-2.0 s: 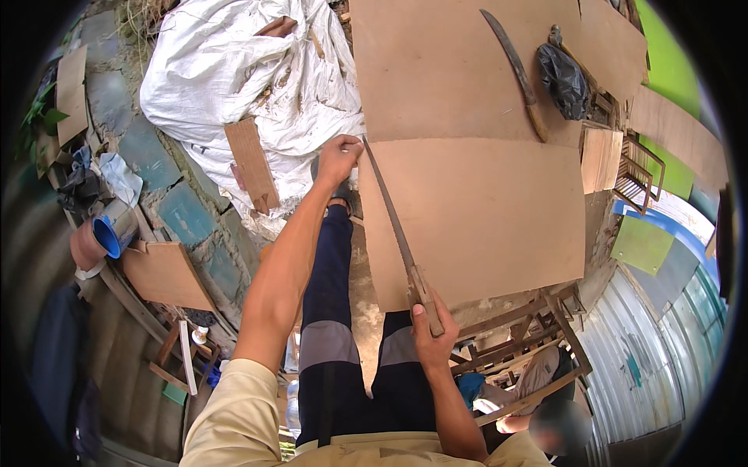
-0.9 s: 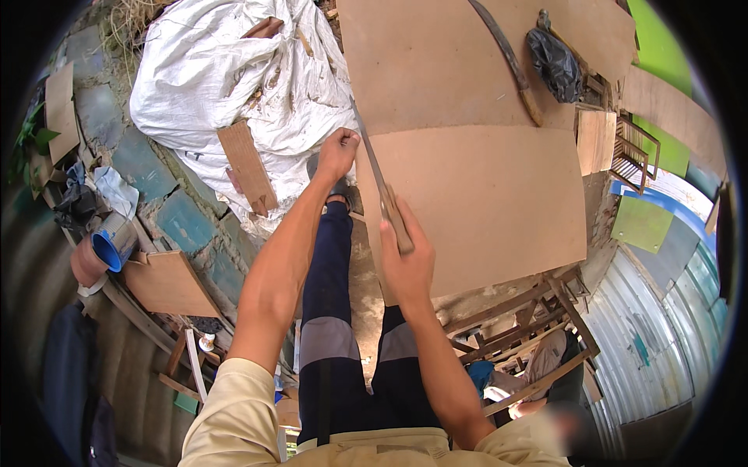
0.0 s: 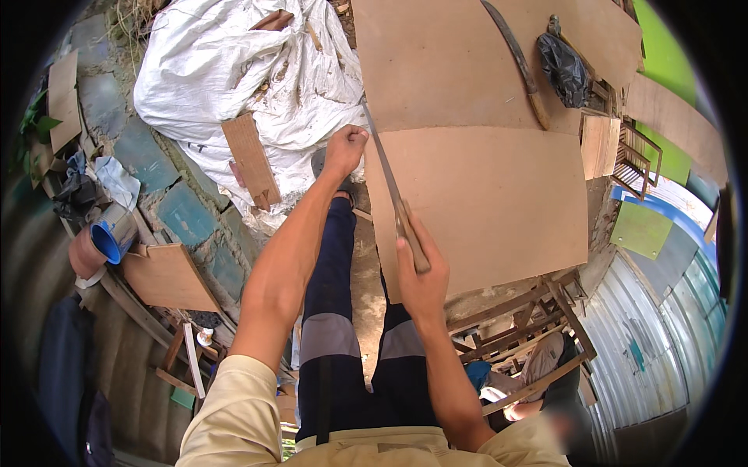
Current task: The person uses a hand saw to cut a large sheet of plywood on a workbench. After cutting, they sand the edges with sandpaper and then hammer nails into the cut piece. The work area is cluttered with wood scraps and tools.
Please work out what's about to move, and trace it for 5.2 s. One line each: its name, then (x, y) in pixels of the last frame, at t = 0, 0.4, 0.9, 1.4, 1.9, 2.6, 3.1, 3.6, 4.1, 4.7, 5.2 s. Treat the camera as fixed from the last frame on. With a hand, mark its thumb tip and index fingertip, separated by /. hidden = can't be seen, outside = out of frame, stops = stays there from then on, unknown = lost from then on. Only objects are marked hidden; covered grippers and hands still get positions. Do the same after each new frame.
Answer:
hand saw with wooden handle: (394, 195) (384, 145) (377, 138) (374, 139) (387, 186) (380, 144) (390, 195) (378, 150) (403, 227) (391, 173) (380, 171)
right hand: (401, 239)/(413, 212) (385, 180)/(393, 159) (379, 168)/(390, 149) (375, 163)/(388, 147) (392, 227)/(405, 206) (380, 175)/(390, 159) (395, 237)/(410, 210) (382, 175)/(395, 156) (408, 269)/(421, 243) (404, 207)/(417, 184) (382, 206)/(395, 181)

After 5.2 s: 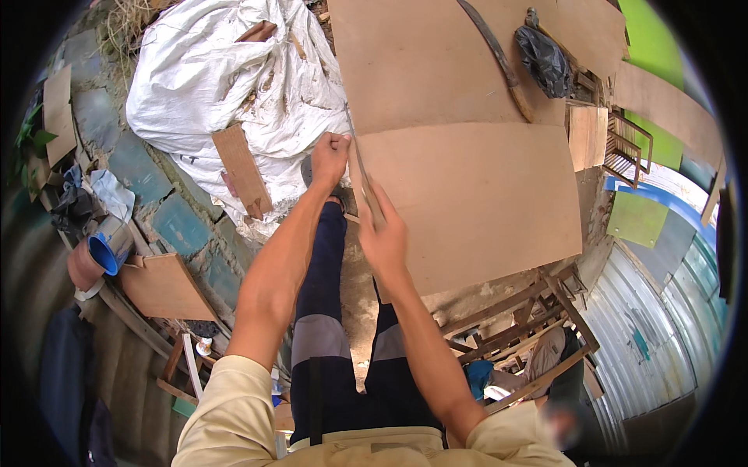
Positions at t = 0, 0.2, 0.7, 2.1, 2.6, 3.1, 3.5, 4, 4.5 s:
hand saw with wooden handle: (362, 173) (363, 148) (365, 174) (384, 233) (364, 170) (368, 172) (389, 228) (359, 150) (377, 230)
left hand: (347, 136)/(343, 143) (349, 136)/(344, 143) (349, 136)/(345, 142) (347, 152)/(344, 157) (346, 151)/(343, 157) (349, 149)/(347, 155) (345, 150)/(344, 156) (339, 149)/(341, 159) (352, 172)/(345, 183)
right hand: (366, 206)/(378, 182) (370, 176)/(383, 157) (370, 201)/(383, 179) (389, 272)/(400, 246) (374, 200)/(388, 179) (367, 189)/(379, 171) (398, 264)/(407, 243) (368, 172)/(380, 156) (386, 265)/(398, 239)

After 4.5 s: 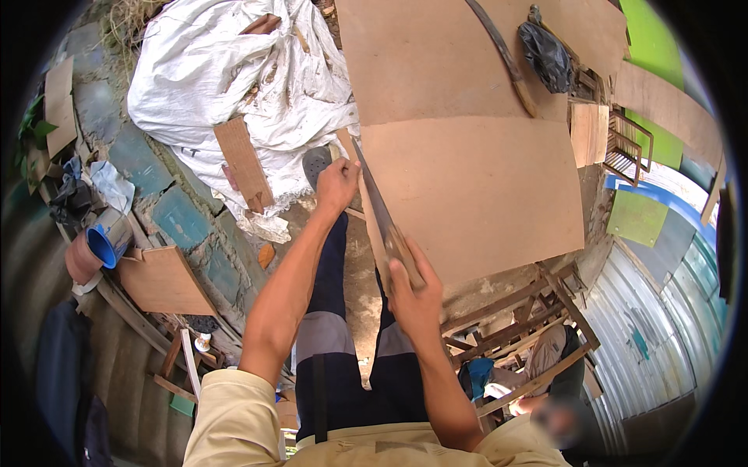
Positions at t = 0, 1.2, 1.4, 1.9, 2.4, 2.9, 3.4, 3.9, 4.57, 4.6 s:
hand saw with wooden handle: (385, 219) (380, 167) (405, 205) (403, 245) (384, 213) (373, 228) (466, 176) (481, 137) (459, 80) (457, 75)
narrow plywood offcut strip: (347, 146) (303, 127) stops
left hand: (357, 163)/(350, 174) (348, 171)/(354, 177) (359, 178)/(360, 186) (357, 183)/(356, 186) (357, 184)/(354, 185) (326, 195)/(332, 207) (382, 193)/(347, 173) (410, 177)/(416, 150) (435, 190)/(425, 150) (434, 186)/(417, 146)
right hand: (393, 255)/(405, 229) (396, 218)/(409, 189) (421, 254)/(428, 229) (411, 291)/(418, 263) (389, 250)/(400, 225) (377, 263)/(387, 239) (442, 249)/(463, 223) (463, 208)/(474, 177) (455, 148)/(456, 118) (450, 142)/(452, 111)

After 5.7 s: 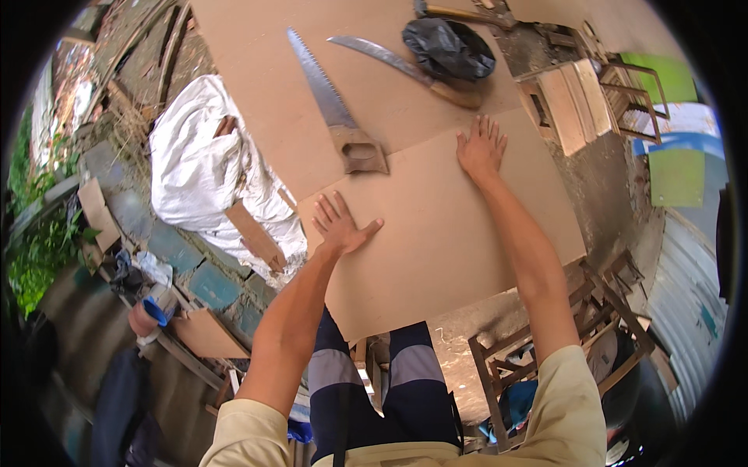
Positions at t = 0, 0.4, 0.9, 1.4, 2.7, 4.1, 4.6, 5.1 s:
reddish-brown sandpaper: (226, 126) (226, 126) (226, 126) (226, 126) (374, 250) (340, 192) (346, 197) (343, 189)
left hand: (382, 224)/(330, 195) (388, 222)/(336, 193) (315, 210)/(315, 202) (244, 145)/(239, 144) (325, 255)/(312, 254) (351, 254)/(329, 261) stops
right hand: (460, 134)/(478, 118) (451, 144)/(466, 123) (312, 190)/(315, 168) (272, 187)/(291, 136) (351, 261)/(357, 246) (331, 215)/(317, 219) (339, 223)/(336, 228) (333, 219)/(332, 221)

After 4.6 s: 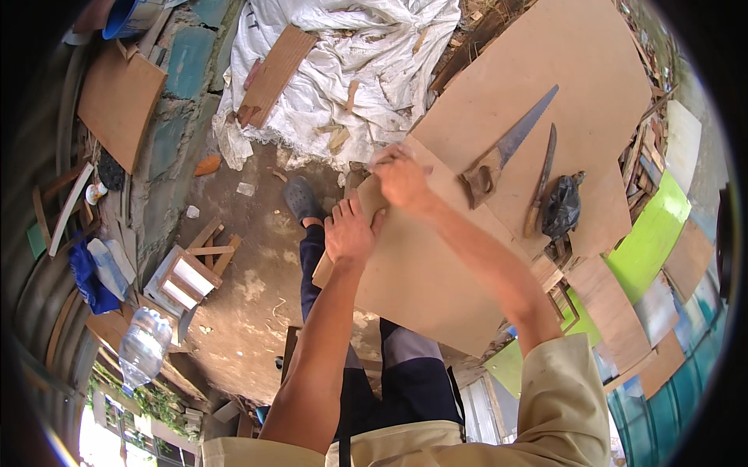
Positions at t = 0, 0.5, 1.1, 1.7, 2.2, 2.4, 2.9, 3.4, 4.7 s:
reddish-brown sandpaper: (388, 156) (394, 150) (412, 136) (396, 161) (400, 146) (395, 151) (394, 133) (380, 160) (377, 156)
left hand: (379, 213)/(349, 193) (376, 210)/(346, 192) (386, 213)/(357, 186) (381, 213)/(352, 187) (381, 211)/(351, 187) (380, 211)/(352, 187) (379, 211)/(351, 187) (371, 212)/(343, 188) (369, 241)/(337, 218)
right hand: (388, 177)/(375, 173) (389, 169)/(380, 166) (400, 157)/(394, 134) (394, 172)/(387, 150) (395, 172)/(388, 147) (396, 167)/(391, 142) (380, 156)/(387, 136) (375, 173)/(381, 155) (363, 172)/(366, 159)

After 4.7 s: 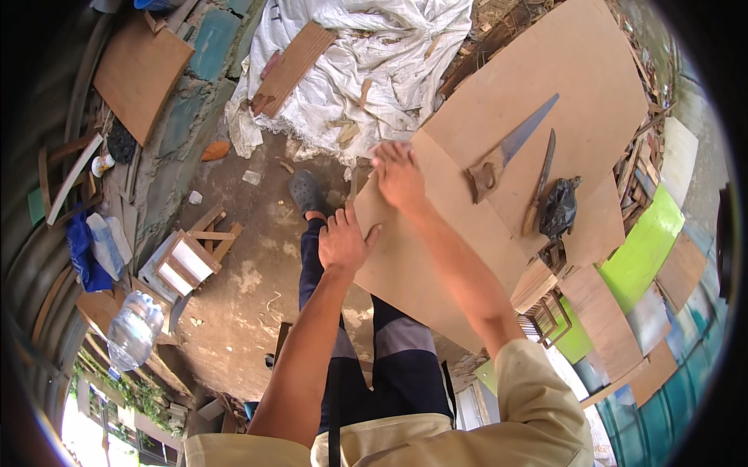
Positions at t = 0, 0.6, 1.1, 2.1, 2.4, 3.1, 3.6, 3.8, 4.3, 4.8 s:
reddish-brown sandpaper: (388, 152) (373, 168) (401, 147) (407, 149) (373, 156) (383, 164) (369, 174) (404, 152) (375, 171) (350, 203)
left hand: (379, 228)/(349, 204) (377, 229)/(348, 206) (379, 229)/(351, 206) (379, 228)/(350, 206) (380, 226)/(350, 203) (381, 226)/(351, 204) (378, 228)/(349, 205) (381, 228)/(352, 205) (356, 233)/(336, 232) (335, 238)/(334, 233)
right hand: (377, 161)/(380, 151) (375, 178)/(374, 169) (400, 166)/(405, 142) (408, 165)/(404, 152) (373, 167)/(377, 152) (385, 173)/(379, 155) (373, 189)/(368, 172) (386, 171)/(383, 154) (388, 191)/(374, 168) (371, 209)/(347, 201)

